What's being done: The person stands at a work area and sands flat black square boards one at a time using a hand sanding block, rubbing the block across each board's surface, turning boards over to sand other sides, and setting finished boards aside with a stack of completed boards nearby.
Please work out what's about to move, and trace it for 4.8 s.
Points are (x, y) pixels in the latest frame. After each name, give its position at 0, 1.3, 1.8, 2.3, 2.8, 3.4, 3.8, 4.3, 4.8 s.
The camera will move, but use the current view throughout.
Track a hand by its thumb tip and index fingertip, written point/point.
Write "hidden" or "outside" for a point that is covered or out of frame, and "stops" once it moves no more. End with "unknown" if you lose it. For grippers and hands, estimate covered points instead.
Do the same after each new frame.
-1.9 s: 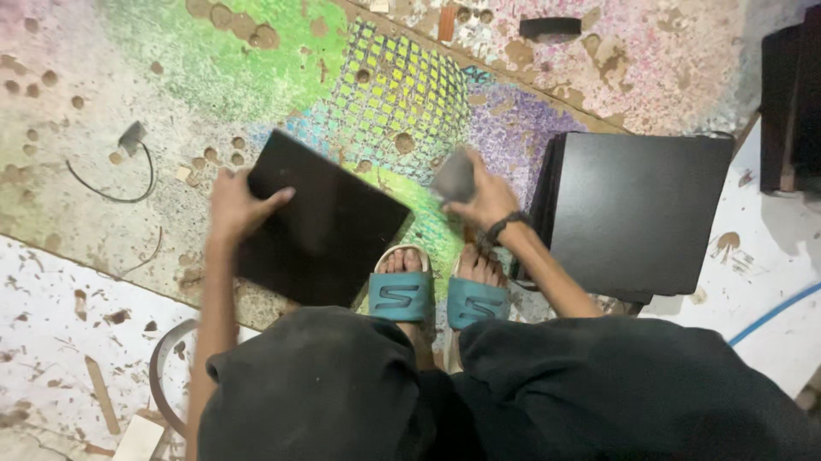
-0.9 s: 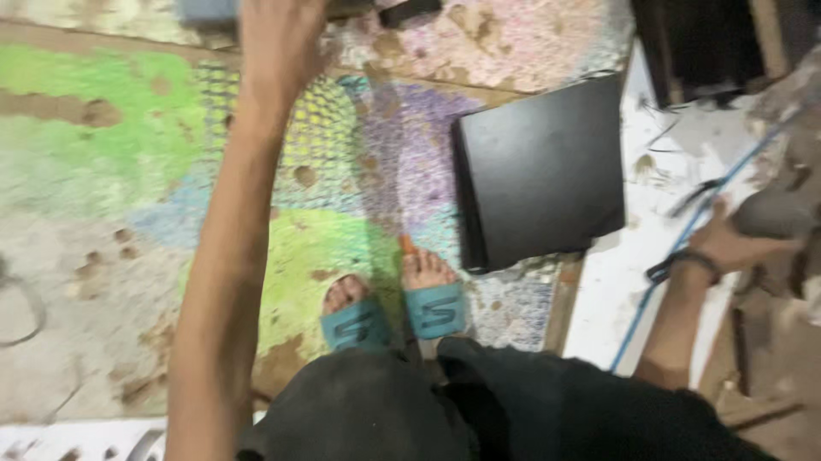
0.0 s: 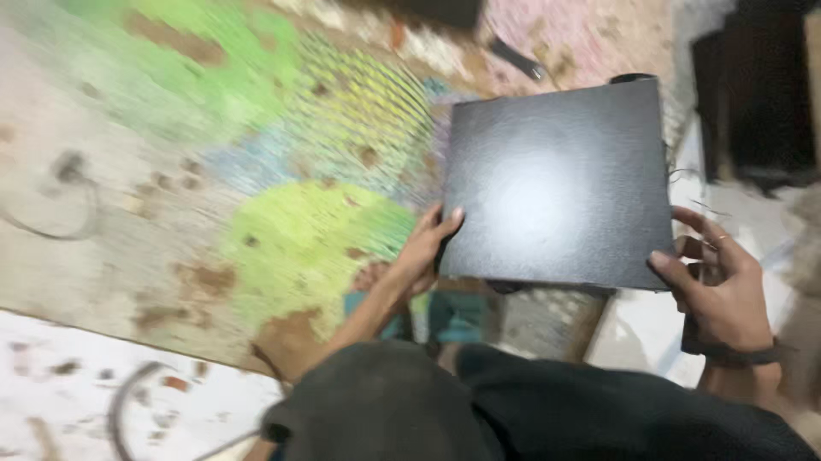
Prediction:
black square board: (558, 186) (265, 227) (266, 230) (264, 232) (285, 241) (263, 241) (264, 245) (254, 241) (260, 239)
metal scraper with black handle: (703, 275) (377, 209) (381, 203) (380, 189) (433, 181) (326, 193) (327, 195) (321, 194) (319, 203)
left hand: (459, 214)/(463, 204) (323, 170)/(308, 152) (330, 177)/(323, 176) (327, 173)/(319, 171) (369, 228)/(374, 207) (362, 273)/(364, 261) (353, 286)/(354, 274) (346, 271)/(342, 273) (368, 278)/(370, 257)
right hand: (652, 261)/(669, 216) (386, 185)/(374, 213) (388, 175)/(388, 203) (379, 167)/(369, 194) (416, 190)/(419, 181) (345, 216)/(334, 161) (350, 216)/(338, 162) (339, 221)/(328, 163) (340, 241)/(322, 170)

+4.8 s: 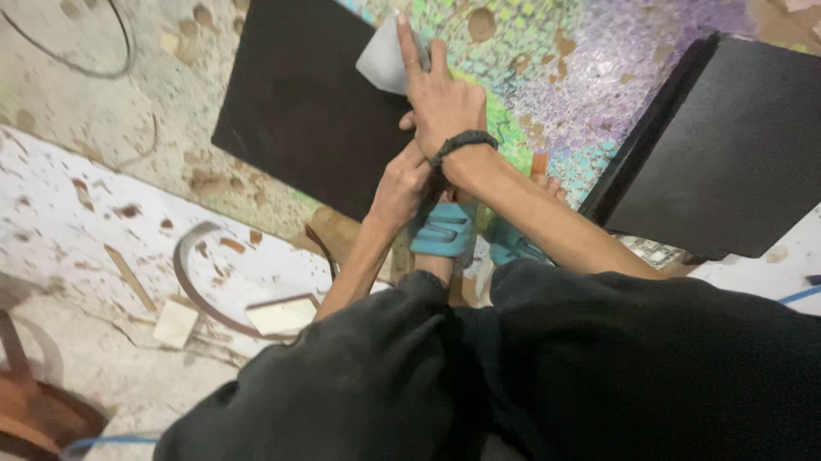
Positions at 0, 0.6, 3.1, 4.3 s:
black square board: (321, 105) (330, 113) (346, 130) (315, 69)
metal scraper with black handle: (395, 67) (505, 55) (457, 0) (482, 173)
left hand: (438, 175)/(447, 151) (162, 225)/(121, 245) outside (451, 135)/(448, 127)
right hand: (411, 120)/(409, 18) (493, 86)/(522, 22) (430, 69)/outside (482, 202)/(474, 149)

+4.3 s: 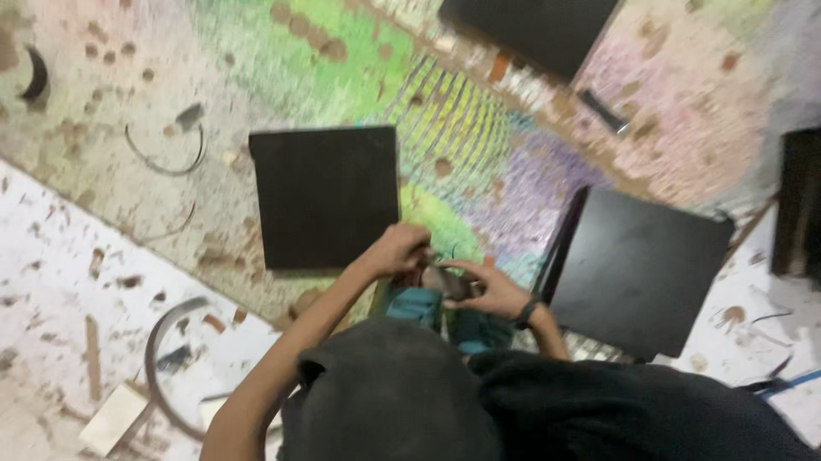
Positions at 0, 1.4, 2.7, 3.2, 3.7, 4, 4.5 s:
black square board: (326, 197) (314, 199) (302, 222) (303, 211) (312, 226) (315, 226) (326, 240)
metal scraper with black handle: (449, 282) (463, 256) (473, 264) (472, 251) (476, 249) (482, 255) (479, 258)
left hand: (425, 253)/(423, 247) (387, 162)/(393, 159) (384, 182)/(396, 171) (377, 183)/(384, 174) (385, 188)/(390, 178) (394, 196)/(398, 189) (409, 209)/(409, 203)
right hand: (448, 305)/(443, 263) (449, 261)/(459, 236) (460, 272)/(471, 250) (458, 254)/(465, 235) (464, 249)/(469, 233) (467, 255)/(476, 236) (479, 248)/(464, 260)

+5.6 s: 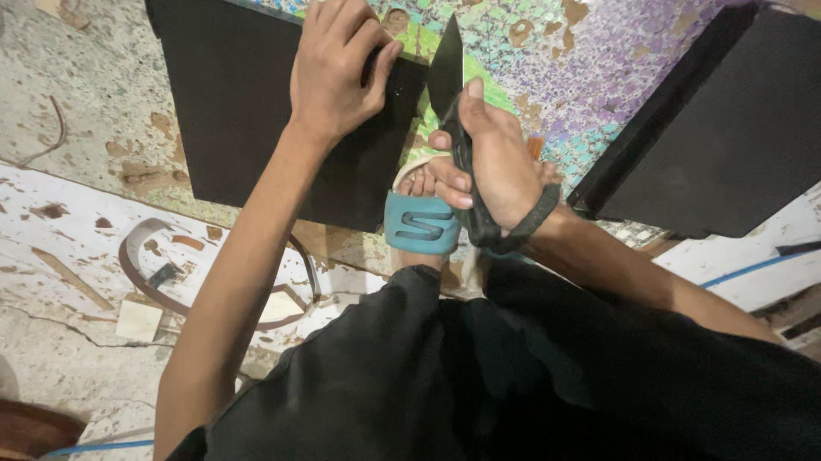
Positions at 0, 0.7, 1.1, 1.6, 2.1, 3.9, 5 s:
black square board: (289, 113) (289, 107) (283, 90) (280, 89) (292, 105) (285, 107) (274, 157)
metal scraper with black handle: (453, 118) (473, 77) (527, 56) outside outside outside (557, 67)
left hand: (390, 45)/(377, 48) (387, 28)/(373, 23) (405, 57)/(411, 29) (428, 74)/(438, 52) (81, 116)/(47, 82) outside (270, 92)/(252, 32)
right hand: (480, 73)/(459, 119) (490, 50)/(463, 81) (459, 64)/outside (381, 44)/outside (414, 18)/outside (365, 38)/outside (532, 91)/(570, 34)

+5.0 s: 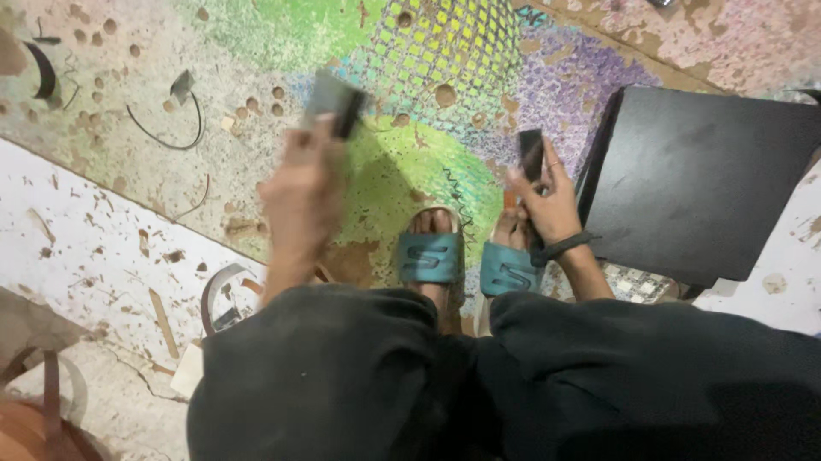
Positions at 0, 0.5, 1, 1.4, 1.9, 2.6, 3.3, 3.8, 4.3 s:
black square board: (318, 160) (365, 146) (368, 149) (368, 147) (368, 148) (372, 144) (348, 149) (337, 156) (326, 163)
metal scraper with black handle: (531, 161) (512, 185) (494, 174) (511, 147) (515, 178) (557, 165) (557, 133) (557, 133) (575, 171)
left hand: (329, 164)/(323, 128) (441, 170)/(441, 132) (448, 149)/(453, 109) (451, 156)/(456, 117) (442, 139)/(442, 103) (474, 143)/(475, 89) (458, 157)/(455, 104) unknown
right hand: (513, 176)/(539, 143) (545, 151)/(502, 190) (520, 138)/(486, 164) (513, 118)/(499, 151) (528, 150)/(505, 177) (574, 138)/(555, 160) (455, 176)/(460, 160) (479, 214)/(478, 190) (544, 154)/(547, 147)

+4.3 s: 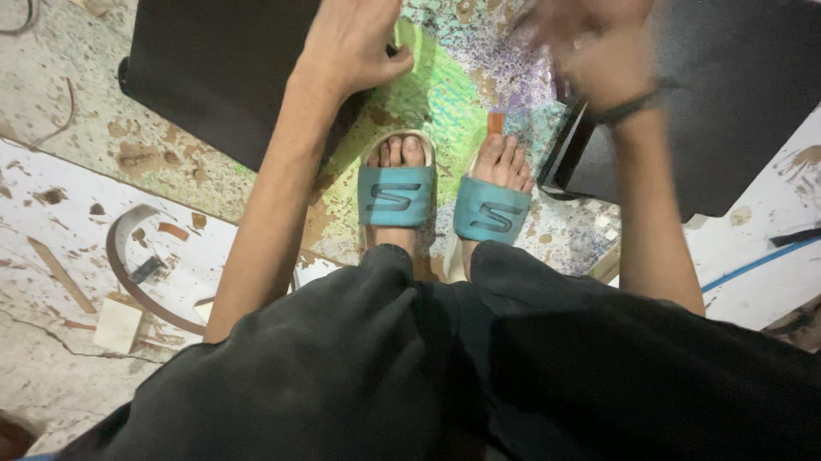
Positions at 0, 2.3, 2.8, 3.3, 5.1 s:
black square board: (244, 58) hidden (273, 27) outside hidden
metal scraper with black handle: (573, 83) hidden (421, 63) (360, 135) (455, 119)

